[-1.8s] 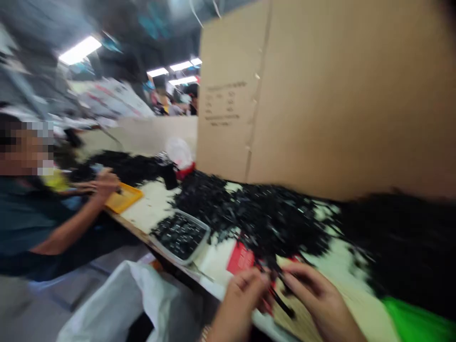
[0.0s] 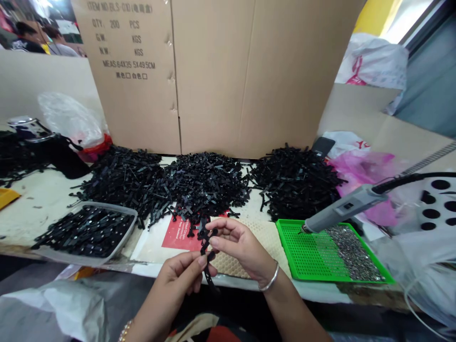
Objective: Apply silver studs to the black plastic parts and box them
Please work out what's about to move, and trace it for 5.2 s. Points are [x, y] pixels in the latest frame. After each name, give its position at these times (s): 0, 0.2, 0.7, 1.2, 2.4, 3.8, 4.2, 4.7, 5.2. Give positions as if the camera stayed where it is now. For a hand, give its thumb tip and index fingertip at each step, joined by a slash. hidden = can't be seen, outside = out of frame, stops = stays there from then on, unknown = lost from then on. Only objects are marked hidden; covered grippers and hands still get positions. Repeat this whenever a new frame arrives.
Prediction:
grey electric screwdriver: [342, 209] [342, 209] [342, 209] [342, 209] [342, 209] [397, 222] [396, 223] [393, 222] [401, 223]
black plastic hinged assembly: [207, 253] [207, 253] [208, 247] [210, 247] [227, 234] [271, 238] stops
left hand: [210, 258]/[216, 268] [210, 255]/[216, 253] [213, 246]/[217, 250] [213, 244]/[215, 252] [225, 245]/[229, 239] [283, 240]/[273, 240] stops
right hand: [210, 242]/[207, 229] [211, 243]/[208, 232] [213, 241]/[212, 224] [212, 236]/[214, 222] [237, 241]/[234, 237] [353, 217]/[350, 215] [350, 218]/[345, 216] [346, 218]/[343, 216] [358, 216]/[357, 212]

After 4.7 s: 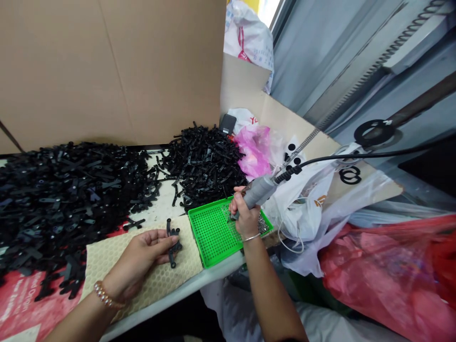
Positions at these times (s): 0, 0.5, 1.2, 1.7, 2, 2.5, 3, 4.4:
grey electric screwdriver: [256, 195] [265, 192] [226, 183] [225, 184] [224, 185] [225, 188] [216, 190] [253, 193]
right hand: [236, 193]/[237, 190] [242, 191]/[243, 185] [182, 190]/[185, 184] [184, 192]/[186, 185] [183, 193]/[185, 186] [183, 195]/[185, 188] [172, 200]/[176, 200] [239, 197]/[239, 193]

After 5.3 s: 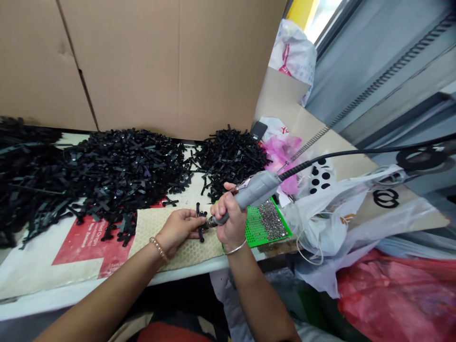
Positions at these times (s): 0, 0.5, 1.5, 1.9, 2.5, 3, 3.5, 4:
grey electric screwdriver: [249, 194] [249, 194] [239, 197] [245, 200] [286, 199] [283, 200] [292, 194] [245, 185]
right hand: [226, 193]/[225, 188] [226, 194]/[227, 188] [215, 202]/[215, 201] [220, 204]/[221, 189] [268, 196]/[267, 192] [264, 196]/[264, 195] [269, 190]/[270, 175] [224, 185]/[224, 179]

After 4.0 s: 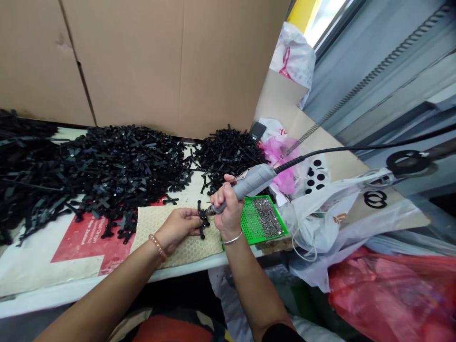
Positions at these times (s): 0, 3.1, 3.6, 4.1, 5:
grey electric screwdriver: [247, 184] hidden hidden hidden [239, 172]
black plastic hinged assembly: [202, 219] outside outside hidden hidden
left hand: [208, 223]/[207, 218] outside outside unknown

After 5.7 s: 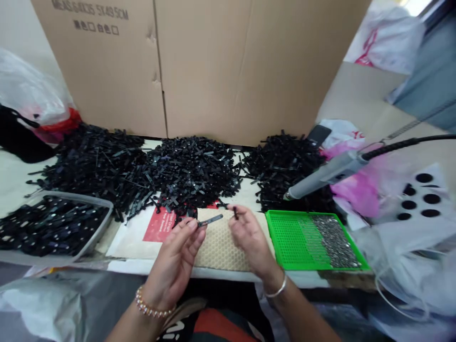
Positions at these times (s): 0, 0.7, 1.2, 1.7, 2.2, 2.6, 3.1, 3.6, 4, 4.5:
flat black plastic strip: [209, 221] [214, 251] [217, 254] [218, 253] [191, 227] [193, 223] [213, 233] [219, 241] [221, 242] [225, 257]
black plastic arm with round end: [232, 211] [234, 245] [229, 253] [227, 250] [200, 237] [203, 235] [219, 245] [226, 256] [227, 257] [227, 274]
black plastic cross-shaped link: [221, 203] [221, 203] [221, 203] [221, 203] [224, 202] [222, 200] [227, 214] [227, 225] [225, 227] [229, 230]
left hand: [195, 226]/[190, 220] [216, 255]/[220, 245] [218, 255]/[222, 257] [221, 249]/[223, 266] [197, 221]/[201, 224] [203, 222]/[206, 226] [216, 231]/[223, 237] [227, 245]/[231, 248] [228, 247]/[229, 252] [234, 257]/[234, 264]
right hand: [237, 218]/[233, 208] [236, 257]/[229, 237] [231, 263]/[224, 254] [229, 260]/[222, 251] [229, 206]/[224, 203] [227, 205]/[221, 198] [221, 218]/[219, 204] [234, 226]/[226, 213] [233, 234]/[232, 226] [234, 237]/[230, 220]

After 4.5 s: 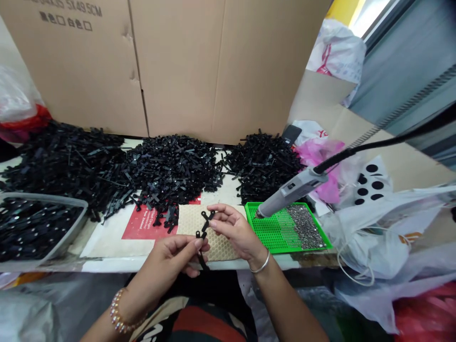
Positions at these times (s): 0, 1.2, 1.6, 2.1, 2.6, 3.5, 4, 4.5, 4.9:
grey electric screwdriver: [292, 191] [292, 191] [292, 191] [292, 191] [288, 168] [330, 209] [331, 209] [327, 210] [356, 205]
flat black plastic strip: [200, 243] [201, 232] [200, 227] [201, 232] [241, 220] [244, 222] stops
black plastic arm with round end: [202, 258] [205, 256] [199, 251] [208, 247] [241, 230] [244, 233] stops
black plastic cross-shaped link: [207, 220] [207, 218] [206, 221] [197, 223] [241, 210] [247, 212] stops
left hand: [207, 241]/[210, 250] [210, 237]/[210, 248] [202, 235]/[197, 229] [210, 236]/[206, 235] [242, 217]/[242, 220] [249, 222]/[245, 223] stops
right hand: [210, 225]/[208, 210] [205, 226]/[206, 213] [206, 225]/[210, 218] [210, 241]/[210, 240] [269, 178]/[278, 163] [301, 206]/[299, 203] [302, 206]/[300, 203] [299, 207]/[297, 206] [316, 199]/[313, 188]

